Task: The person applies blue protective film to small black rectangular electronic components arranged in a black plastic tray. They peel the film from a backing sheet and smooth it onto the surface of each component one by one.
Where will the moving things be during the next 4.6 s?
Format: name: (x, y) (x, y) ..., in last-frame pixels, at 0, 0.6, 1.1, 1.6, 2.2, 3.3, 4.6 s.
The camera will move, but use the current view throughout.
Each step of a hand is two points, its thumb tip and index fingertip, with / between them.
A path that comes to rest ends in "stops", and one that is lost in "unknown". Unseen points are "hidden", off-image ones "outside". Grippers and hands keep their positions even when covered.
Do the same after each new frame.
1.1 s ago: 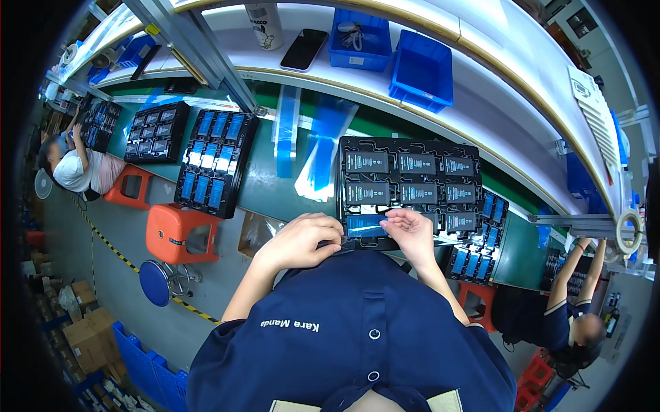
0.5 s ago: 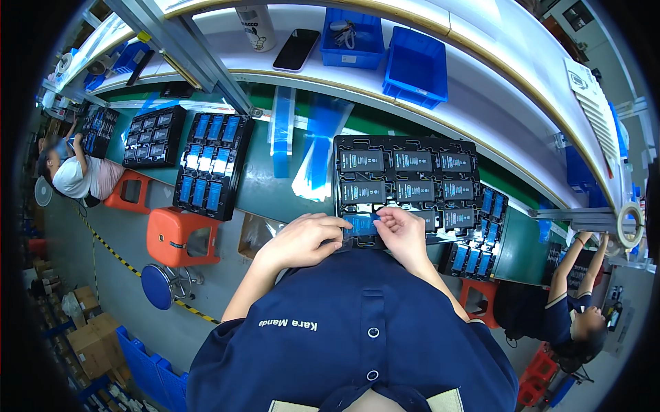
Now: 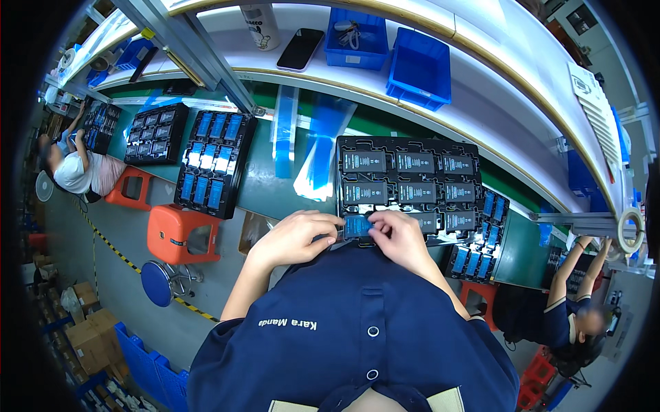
blue protective film: (358, 226) (356, 242) (371, 226) (366, 225) (364, 225) hidden hidden
blue protective film: hidden hidden hidden hidden hidden (340, 215) (326, 220)
clear plastic backing sheet: hidden (343, 245) (344, 247) (344, 247) (348, 246) (346, 241) (317, 230)
left hand: (332, 241)/(329, 238) (334, 252)/(334, 248) (332, 254)/(331, 251) (333, 253)/(331, 250) (336, 253)/(334, 251) (317, 226)/(331, 226) (324, 214)/(311, 225)
right hand: (373, 236)/(371, 223) (371, 259)/(368, 254) (388, 224)/(389, 214) (381, 223)/(384, 215) (380, 223)/(383, 216) (344, 216)/(341, 187) (342, 204)/(342, 200)

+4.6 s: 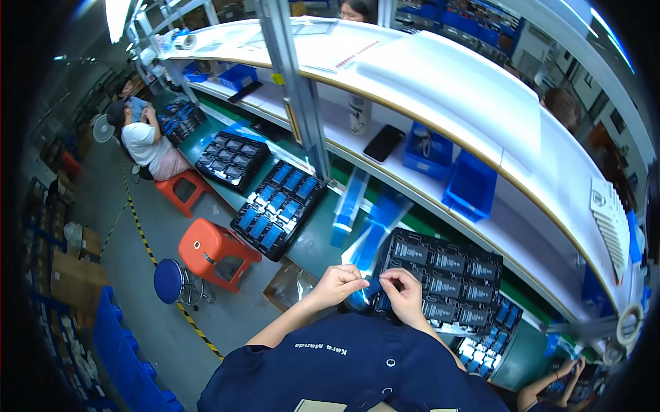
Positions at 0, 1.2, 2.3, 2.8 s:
blue protective film: (366, 289) (385, 281) (388, 281) (467, 277)
clear plastic backing sheet: (356, 296) (285, 292) (291, 290) (298, 289)
left hand: (366, 284)/(352, 290) (275, 298)/(271, 297) (275, 294)/(272, 288) (293, 342)/(296, 341)
right hand: (383, 281)/(384, 278) (402, 281)/(403, 277) (405, 285)/(407, 280) (479, 286)/(483, 280)

